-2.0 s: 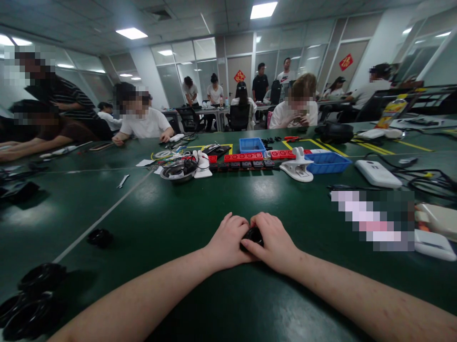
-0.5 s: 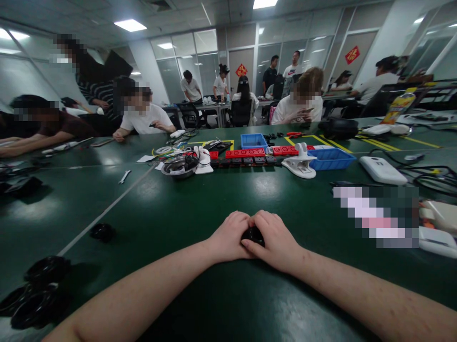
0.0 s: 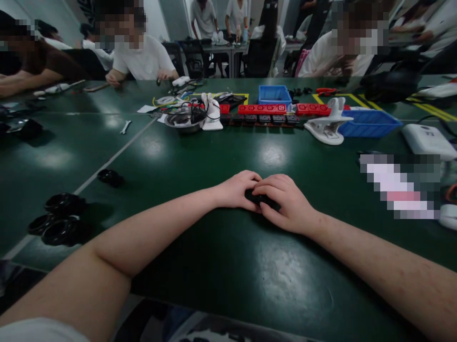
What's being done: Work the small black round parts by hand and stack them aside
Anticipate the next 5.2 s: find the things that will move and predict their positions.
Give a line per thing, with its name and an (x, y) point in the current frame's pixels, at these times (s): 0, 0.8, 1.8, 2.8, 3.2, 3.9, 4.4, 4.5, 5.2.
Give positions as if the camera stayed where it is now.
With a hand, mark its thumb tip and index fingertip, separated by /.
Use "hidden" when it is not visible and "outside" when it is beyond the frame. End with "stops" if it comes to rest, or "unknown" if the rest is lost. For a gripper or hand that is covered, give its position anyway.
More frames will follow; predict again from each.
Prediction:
left hand: (259, 210)/(263, 198) (266, 213)/(264, 190) (258, 213)/(270, 196) (266, 211)/(268, 193) (260, 214)/(272, 195) (268, 216)/(269, 189) (262, 209)/(268, 191) (260, 209)/(268, 192) (265, 222)/(273, 186)
right hand: (262, 204)/(253, 197) (252, 199)/(263, 185) (274, 209)/(262, 213) (256, 200)/(261, 192) (269, 210)/(259, 214) (255, 199)/(263, 190) (260, 198)/(258, 189) (264, 199)/(257, 192) (259, 204)/(258, 187)

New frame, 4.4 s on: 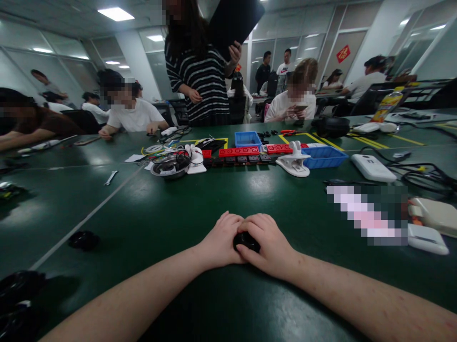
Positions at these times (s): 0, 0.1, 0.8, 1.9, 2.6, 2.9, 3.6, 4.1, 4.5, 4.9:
black round plastic part: (247, 240) (247, 244) (248, 244) (243, 250) (250, 240) (249, 240) (248, 240) (248, 239) (249, 246) (249, 246)
left hand: (247, 256)/(251, 234) (245, 256)/(251, 236) (251, 272)/(255, 229) (247, 262)/(254, 238) (257, 272)/(248, 233) (248, 259)/(248, 236) (250, 264)/(255, 231) (252, 262)/(251, 234) (246, 259)/(249, 241) (247, 267)/(254, 240)
right hand: (242, 246)/(239, 236) (245, 248)/(237, 240) (240, 255)/(237, 235) (250, 257)/(241, 266) (238, 249)/(246, 233) (240, 247)/(243, 237) (251, 264)/(236, 262) (238, 247)/(244, 235) (247, 251)/(240, 246) (253, 273)/(248, 282)

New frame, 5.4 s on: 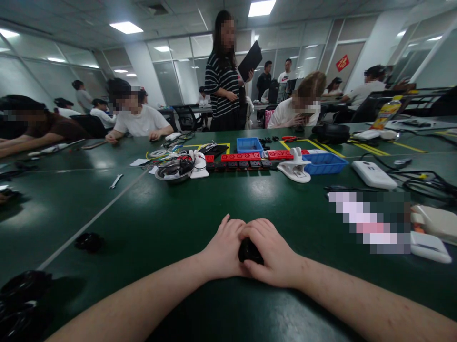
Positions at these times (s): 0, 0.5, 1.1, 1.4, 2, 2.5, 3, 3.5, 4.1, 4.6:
black round plastic part: (251, 250) (251, 248) (251, 261) (251, 246) (250, 246) (251, 245) (251, 244) (251, 249) (252, 254) (251, 244)
left hand: (255, 270)/(254, 235) (250, 265)/(252, 242) (251, 271)/(258, 234) (256, 271)/(254, 230) (250, 263)/(252, 241) (251, 272)/(255, 242) (262, 280)/(254, 233) (250, 263)/(253, 241) (255, 275)/(259, 233) (253, 265)/(253, 238)
right hand: (245, 262)/(242, 245) (249, 254)/(242, 246) (249, 269)/(236, 258) (238, 258)/(241, 230) (246, 252)/(242, 243) (253, 270)/(240, 270) (240, 252)/(245, 237) (248, 254)/(243, 247) (248, 264)/(238, 250) (240, 252)/(247, 242)

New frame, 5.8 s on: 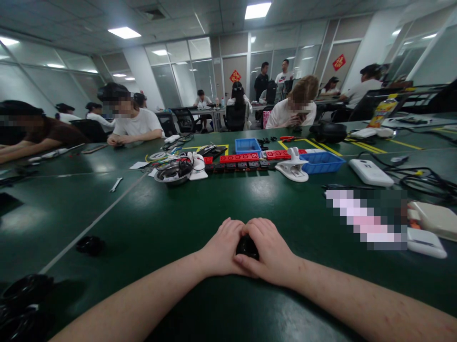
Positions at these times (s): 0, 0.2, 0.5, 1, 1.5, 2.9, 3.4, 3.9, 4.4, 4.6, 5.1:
black round plastic part: (248, 246) (249, 246) (248, 248) (248, 249) (248, 251) (248, 265) (248, 245) (250, 241) (245, 255) (246, 252) (247, 245)
left hand: (257, 276)/(251, 236) (256, 273)/(253, 238) (250, 265)/(251, 243) (247, 272)/(253, 246) (252, 275)/(255, 234) (248, 279)/(258, 240) (253, 268)/(250, 242) (254, 260)/(250, 238) (247, 265)/(252, 246) (247, 270)/(254, 246) (249, 263)/(252, 241)
right hand: (236, 256)/(243, 241) (236, 253)/(245, 244) (240, 255)/(244, 246) (251, 273)/(246, 280) (241, 263)/(236, 245) (250, 273)/(237, 268) (239, 252)/(244, 244) (242, 245)/(246, 239) (251, 260)/(240, 263) (251, 270)/(243, 278) (240, 254)/(241, 240)

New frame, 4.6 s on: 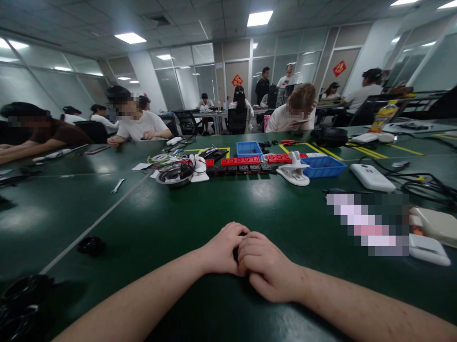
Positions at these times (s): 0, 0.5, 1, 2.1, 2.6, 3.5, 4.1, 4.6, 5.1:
black round plastic part: (236, 255) (241, 252) (240, 236) (151, 252) (73, 279) (67, 283) stops
black round plastic part: (247, 256) (248, 249) (261, 225) (262, 229) (262, 230) (256, 228) (139, 253) (93, 269) (33, 289)
left hand: (248, 274)/(255, 250) (249, 267)/(253, 245) (247, 247)/(244, 224) (155, 256)/(162, 242) (74, 284)/(87, 274) (256, 237)/(258, 218) (129, 260)/(146, 245) unknown
right hand: (253, 274)/(245, 282) (241, 257)/(242, 243) (254, 222)/(257, 222) (255, 226)/(253, 223) (255, 226)/(253, 224) (273, 204)/(266, 204) (262, 211)/(257, 219) (257, 219)/(255, 227) (256, 221)/(254, 229)

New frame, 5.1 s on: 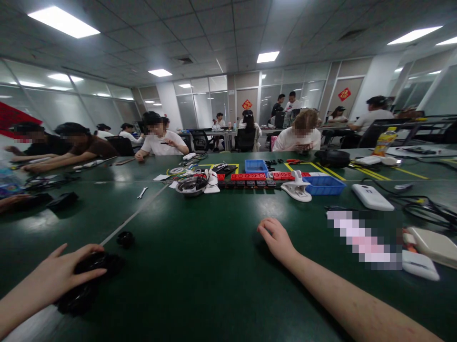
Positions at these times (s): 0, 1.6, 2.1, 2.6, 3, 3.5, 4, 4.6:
black round plastic part: (76, 299) (76, 299) (113, 314) (154, 330) (191, 273) (221, 261) (261, 234) (255, 234)
right hand: (259, 226)/(258, 233) (260, 227)/(259, 234) (259, 227)/(259, 235) (259, 228)/(258, 236) (260, 231)/(259, 238) (261, 229)/(260, 236) (259, 224)/(255, 225) (257, 237)/(251, 229)

